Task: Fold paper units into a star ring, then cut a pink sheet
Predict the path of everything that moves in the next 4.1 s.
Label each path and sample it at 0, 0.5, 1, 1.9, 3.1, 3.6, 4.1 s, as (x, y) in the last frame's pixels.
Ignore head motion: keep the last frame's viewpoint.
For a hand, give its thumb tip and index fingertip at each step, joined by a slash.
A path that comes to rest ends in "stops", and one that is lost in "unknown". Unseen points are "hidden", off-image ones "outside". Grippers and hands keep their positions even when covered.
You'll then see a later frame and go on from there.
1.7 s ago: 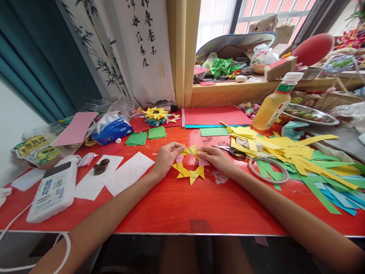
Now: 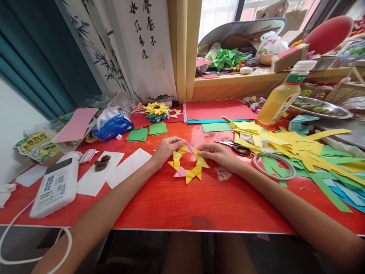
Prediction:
yellow and pink paper star ring: (188, 162) (192, 166) (192, 162) (190, 162) (185, 112) (187, 98) (154, 105)
left hand: (188, 143)/(188, 144) (192, 148)/(192, 151) (192, 147)/(193, 149) (191, 146)/(191, 147) (183, 116)/(182, 112) (181, 106)/(180, 104) (148, 103)/(145, 101)
right hand: (199, 153)/(196, 155) (200, 153)/(195, 143) (201, 151)/(197, 140) (199, 154)/(194, 143) (203, 144)/(199, 141) (201, 146)/(198, 146) (199, 149)/(196, 153)

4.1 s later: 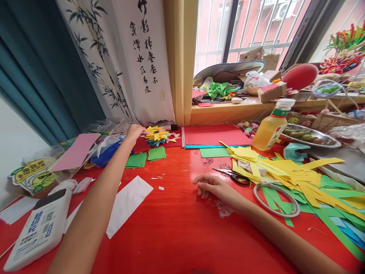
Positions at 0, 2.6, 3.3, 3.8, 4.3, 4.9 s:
yellow and pink paper star ring: (155, 132) (159, 134) (162, 125) (162, 128) (161, 131) (163, 131)
stack of colorful paper star rings: (156, 139) (158, 138) (161, 129) (161, 133) (160, 137) (161, 136)
left hand: (149, 130)/(146, 129) (154, 149)/(157, 138) (161, 139)/(159, 131) unknown

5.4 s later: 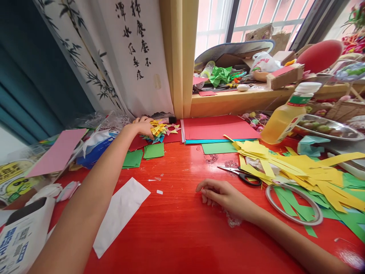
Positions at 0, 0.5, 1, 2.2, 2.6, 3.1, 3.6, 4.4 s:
small pale paper star: (173, 129) (173, 129) (173, 129) (173, 129) (173, 129) (173, 129) (181, 129) (155, 123)

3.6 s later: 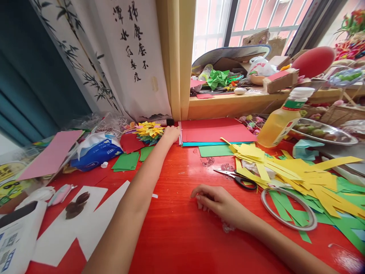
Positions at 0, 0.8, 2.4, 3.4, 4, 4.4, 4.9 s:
small pale paper star: (178, 132) (152, 125) hidden hidden hidden hidden hidden
left hand: (177, 133)/(179, 130) (148, 128)/(151, 124) unknown

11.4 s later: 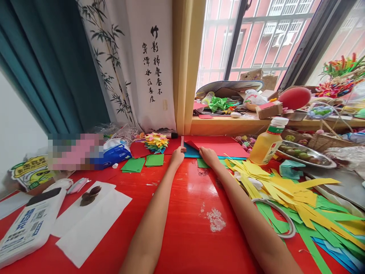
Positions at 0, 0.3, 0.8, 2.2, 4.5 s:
left hand: (181, 155)/(186, 149) (189, 156)/(191, 152) (189, 158)/(189, 148) (177, 152)/(181, 145) unknown
right hand: (199, 154)/(201, 152) (197, 153)/(199, 153) (200, 151)/(199, 151) (202, 151)/(202, 151) (241, 155)/(240, 156)

